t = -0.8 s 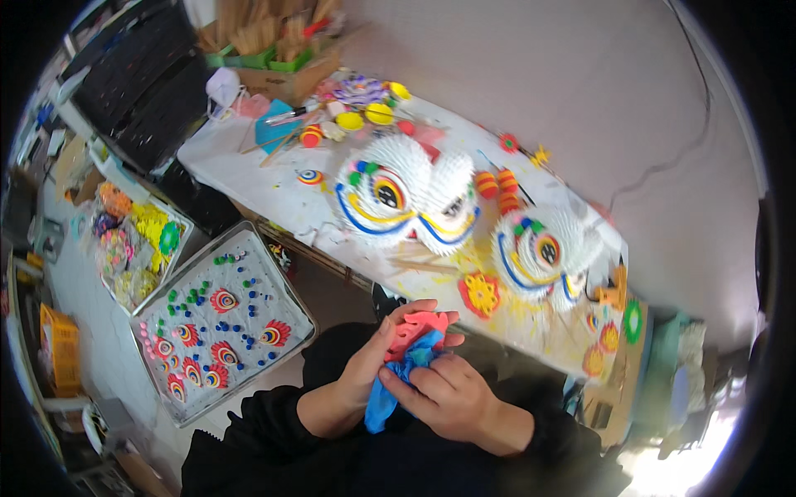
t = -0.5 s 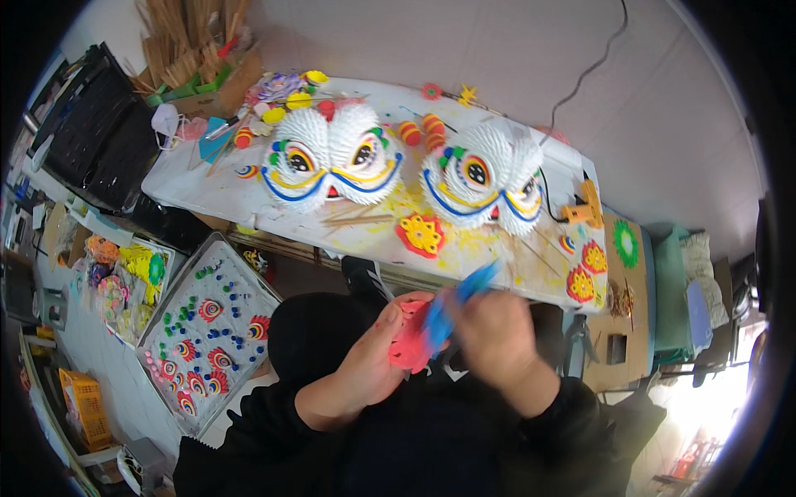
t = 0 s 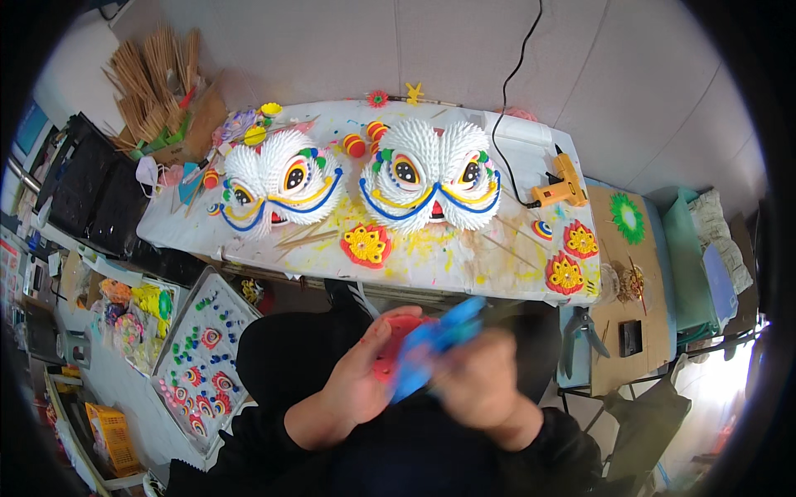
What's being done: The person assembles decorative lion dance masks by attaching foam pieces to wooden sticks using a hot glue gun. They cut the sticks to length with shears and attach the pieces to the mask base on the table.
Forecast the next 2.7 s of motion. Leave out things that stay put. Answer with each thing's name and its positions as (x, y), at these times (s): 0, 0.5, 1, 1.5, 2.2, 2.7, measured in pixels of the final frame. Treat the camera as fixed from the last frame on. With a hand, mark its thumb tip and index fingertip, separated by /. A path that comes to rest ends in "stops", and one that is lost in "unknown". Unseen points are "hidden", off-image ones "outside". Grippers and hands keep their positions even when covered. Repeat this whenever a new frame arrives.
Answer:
red and yellow foam flame piece: (398, 349) (415, 332) (415, 321) (422, 302) (453, 293) (519, 285)
crumpled blue cloth: (433, 344) (501, 299) (478, 315) (563, 322) (611, 190) (611, 190)
left hand: (380, 321)/(414, 311) (396, 318)/(428, 300) (408, 318)/(421, 299) (420, 305)/(419, 275) (449, 308)/(445, 276) (506, 287)/(494, 243)
right hand: (454, 349)/(439, 326) (504, 335)/(502, 317) (477, 337)/(475, 336) (554, 337)/(549, 342) (615, 213)/(623, 206) (511, 305)/(526, 271)

